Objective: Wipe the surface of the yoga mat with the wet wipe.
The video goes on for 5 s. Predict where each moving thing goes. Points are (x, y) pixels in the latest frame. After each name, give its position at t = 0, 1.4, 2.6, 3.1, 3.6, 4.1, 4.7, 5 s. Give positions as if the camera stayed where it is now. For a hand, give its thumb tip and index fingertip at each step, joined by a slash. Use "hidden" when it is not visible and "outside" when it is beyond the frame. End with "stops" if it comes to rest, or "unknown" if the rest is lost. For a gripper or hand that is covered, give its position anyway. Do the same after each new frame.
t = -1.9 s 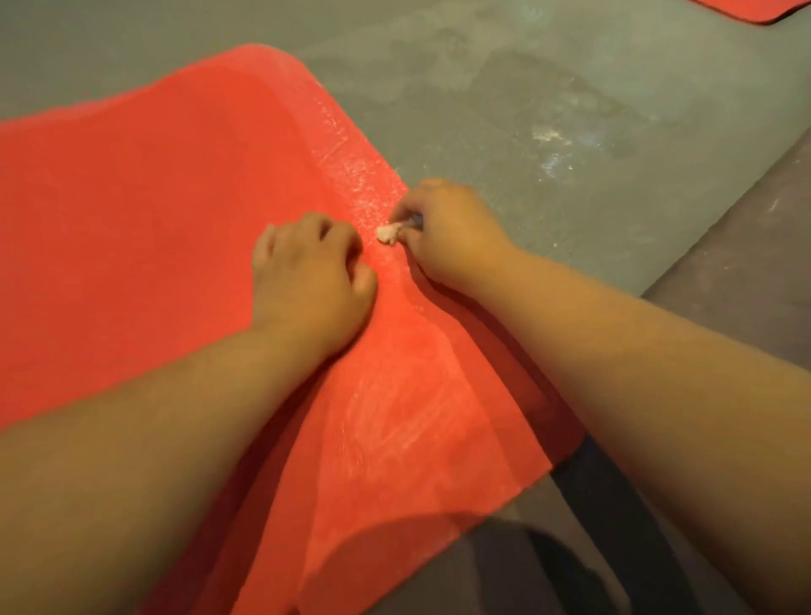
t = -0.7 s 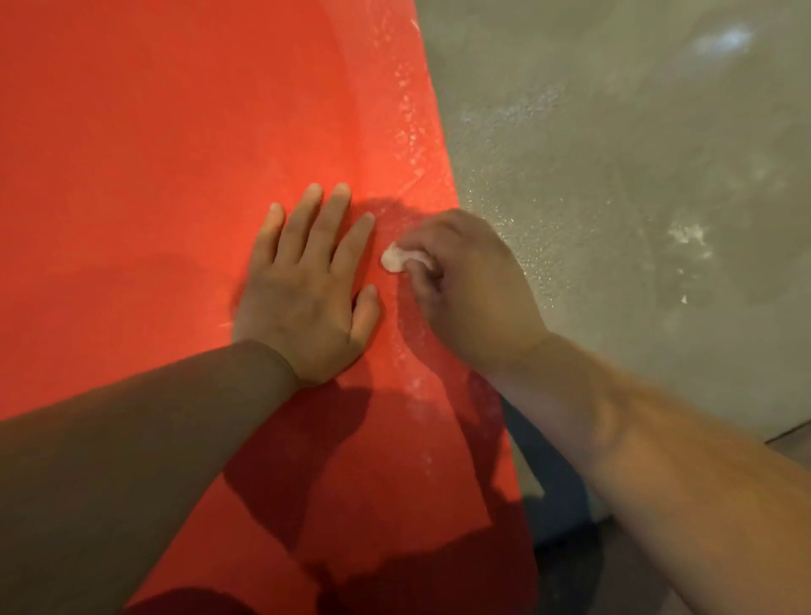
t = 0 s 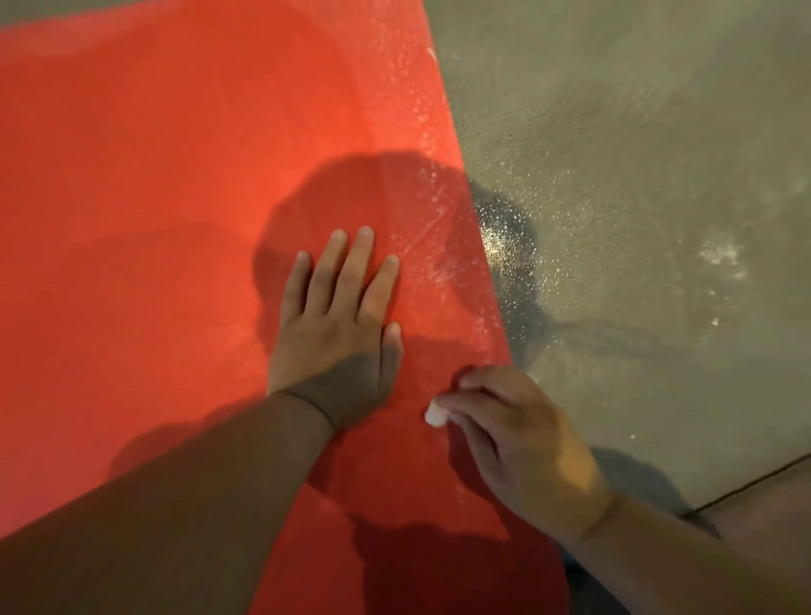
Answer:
crumpled white wet wipe: (437, 412) (429, 449) (485, 329) (467, 286) (454, 316) (460, 340) (446, 483) (432, 317)
left hand: (389, 318)/(381, 250) (388, 314)/(381, 247) (399, 440)/(403, 301) (374, 428)/(398, 299) (377, 425)/(401, 295) (378, 428)/(402, 295) (378, 430)/(401, 295) (376, 430)/(376, 288)
right hand: (452, 400)/(435, 401) (444, 446)/(423, 445) (507, 326)/(504, 335) (481, 291)/(468, 291) (479, 320)/(461, 317) (483, 357)/(468, 359) (474, 488)/(450, 475) (453, 315)/(439, 304)

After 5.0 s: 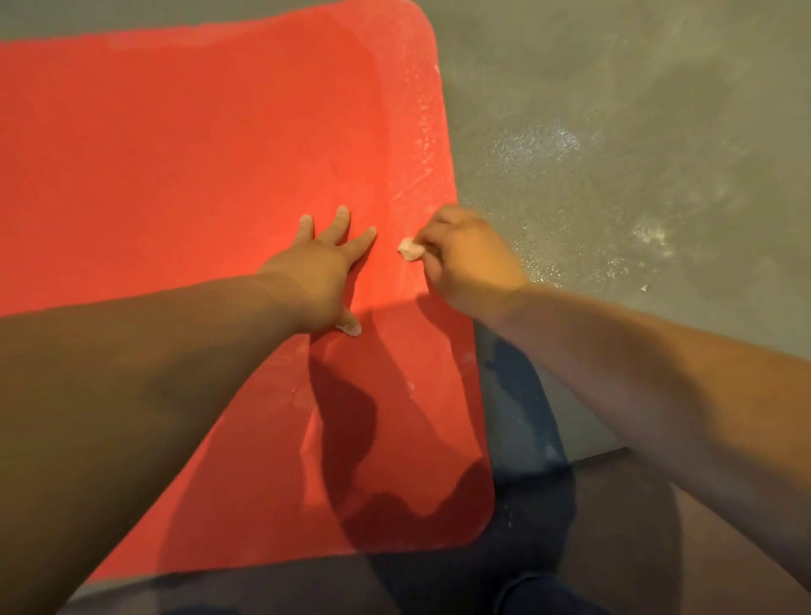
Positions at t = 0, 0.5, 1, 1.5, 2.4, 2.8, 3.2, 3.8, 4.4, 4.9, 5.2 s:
crumpled white wet wipe: (411, 249) (390, 227) (382, 182) (389, 127) (385, 197) (387, 154) (409, 140) (409, 161) (435, 210) (427, 186) (421, 84)
left hand: (354, 334)/(372, 224) (328, 335)/(354, 234) (334, 313)/(340, 201) (333, 297)/(333, 183) (331, 295)/(335, 177) (331, 296)/(338, 174) (331, 296)/(338, 175) (332, 295)/(339, 172) (343, 289)/(339, 172) (359, 270)/(348, 145) (359, 261)/(354, 137)
right hand: (426, 246)/(418, 242) (401, 216)/(401, 219) (393, 175)/(397, 180) (405, 133)/(401, 132) (393, 192)/(396, 201) (396, 144)/(395, 150) (412, 138)/(413, 140) (412, 160)/(415, 165) (442, 205)/(439, 209) (434, 183)/(431, 187) (424, 79)/(426, 85)

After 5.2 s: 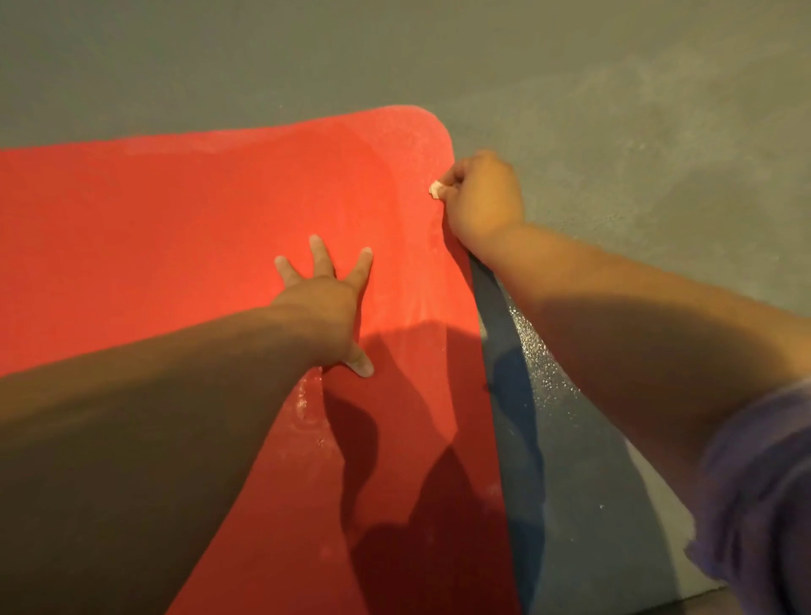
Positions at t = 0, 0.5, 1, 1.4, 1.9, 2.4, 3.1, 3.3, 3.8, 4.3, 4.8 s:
crumpled white wet wipe: (437, 190) (427, 173) (432, 164) (439, 143) (424, 124) (411, 181) (410, 219) (435, 217) (395, 244) (398, 203) (397, 126)
left hand: (372, 376)/(369, 244) (365, 359)/(374, 242) (355, 346)/(380, 236) (350, 343)/(379, 235) (350, 339)/(382, 230) (345, 334)/(380, 225) (326, 291)/(305, 196) (327, 286)/(310, 186) (326, 286)/(313, 180) (327, 284)/(313, 176) (327, 284)/(314, 171)
right hand: (441, 186)/(442, 190) (430, 167)/(432, 173) (430, 157)/(435, 161) (437, 139)/(442, 145) (425, 116)/(428, 120) (424, 176)/(412, 176) (410, 222)/(409, 210) (429, 222)/(442, 190) (397, 240)/(392, 238) (403, 198)/(403, 202) (391, 123)/(398, 129)

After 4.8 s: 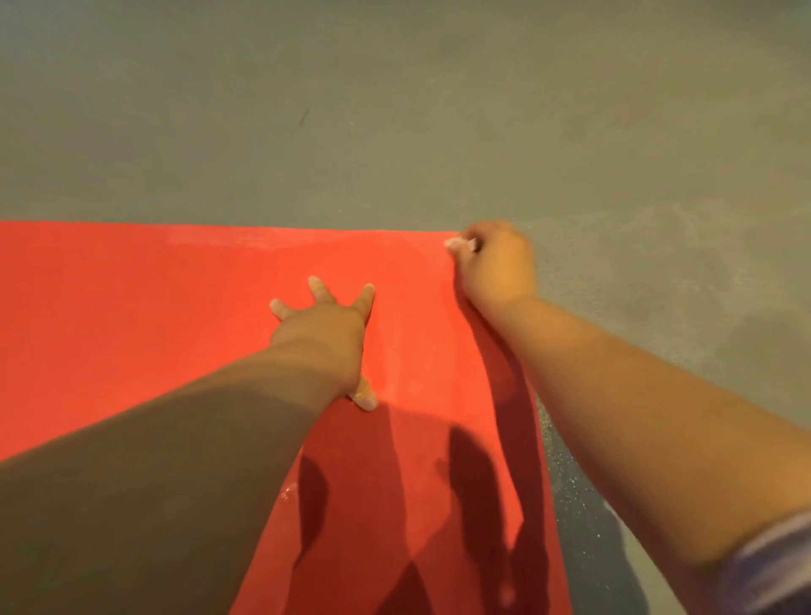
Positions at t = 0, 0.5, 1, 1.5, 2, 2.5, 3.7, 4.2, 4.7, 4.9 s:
crumpled white wet wipe: (459, 243) (478, 237) (487, 279) (434, 360) (386, 223) (315, 226) (383, 296) (389, 371) (440, 412) outside
left hand: (373, 406)/(370, 279) (371, 406)/(362, 270) (303, 454)/(307, 321) (301, 456)/(292, 324) (242, 400)/(211, 294) (171, 411)/(112, 308) (170, 410)/(120, 297) (155, 474)/(147, 335) (156, 465)/(160, 371) (180, 475)/(209, 395)
right hand: (453, 240)/(458, 245) (486, 237)/(485, 237) (492, 275)/(492, 279) (433, 367)/(441, 379) (401, 222)/(399, 220) (323, 230)/(323, 230) (389, 309)/(392, 313) (397, 374)/(398, 378) (454, 431)/(447, 417) outside

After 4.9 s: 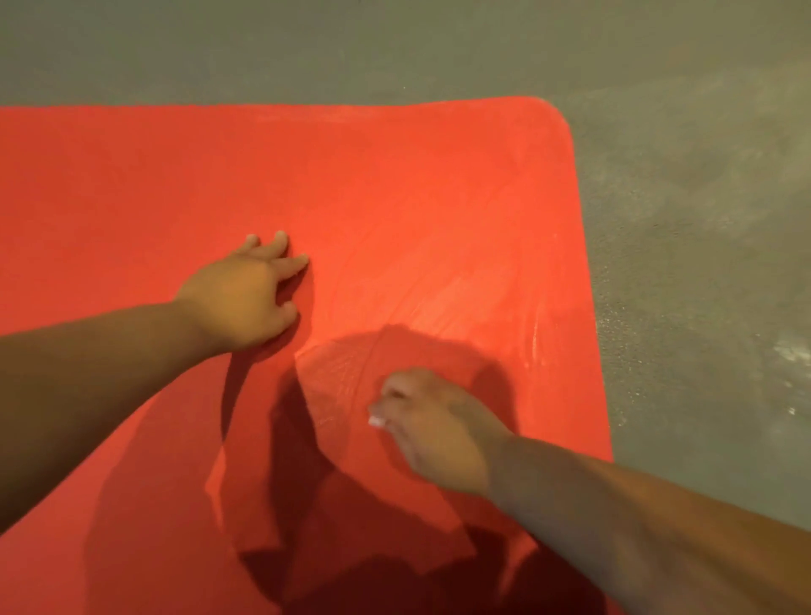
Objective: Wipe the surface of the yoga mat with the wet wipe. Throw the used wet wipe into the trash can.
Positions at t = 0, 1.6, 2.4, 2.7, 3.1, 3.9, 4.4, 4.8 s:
crumpled white wet wipe: (376, 421) outside outside outside hidden hidden hidden hidden
left hand: (294, 305)/(306, 249) outside outside outside outside outside outside outside
right hand: (387, 429)/(378, 425) outside outside outside outside outside outside outside/(18, 356)

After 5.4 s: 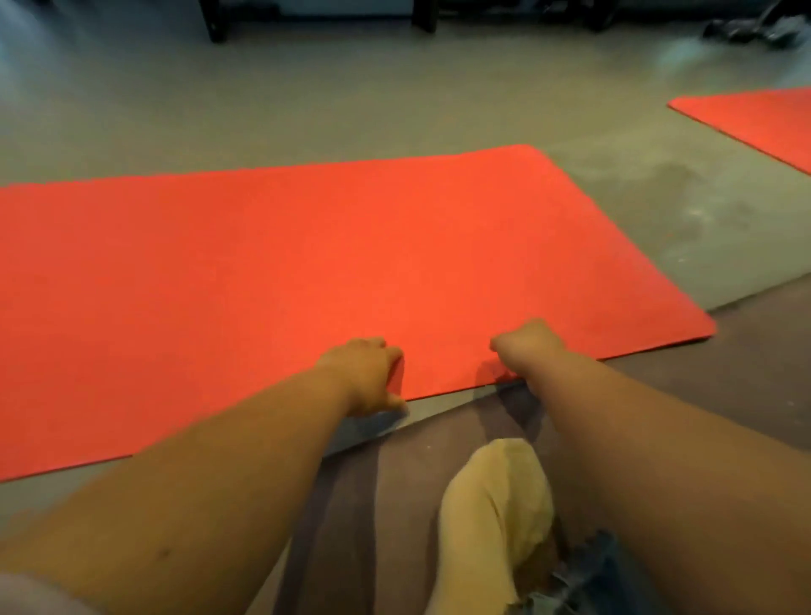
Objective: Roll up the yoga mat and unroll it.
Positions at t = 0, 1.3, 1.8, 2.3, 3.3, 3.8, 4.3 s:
red yoga mat: (304, 285) (148, 288) (130, 295) (276, 245) (293, 259) (251, 254) (175, 257)
left hand: (408, 411)/(395, 356) (123, 195)/(117, 144) (76, 283)/(76, 215) (380, 195)/(370, 170) (107, 239)/(116, 226) (102, 237)/(47, 129) outside
right hand: (494, 346)/(513, 339) (301, 193)/(212, 147) (325, 307)/(355, 268) outside (469, 243)/(493, 178) (380, 159)/(340, 74) (11, 250)/outside

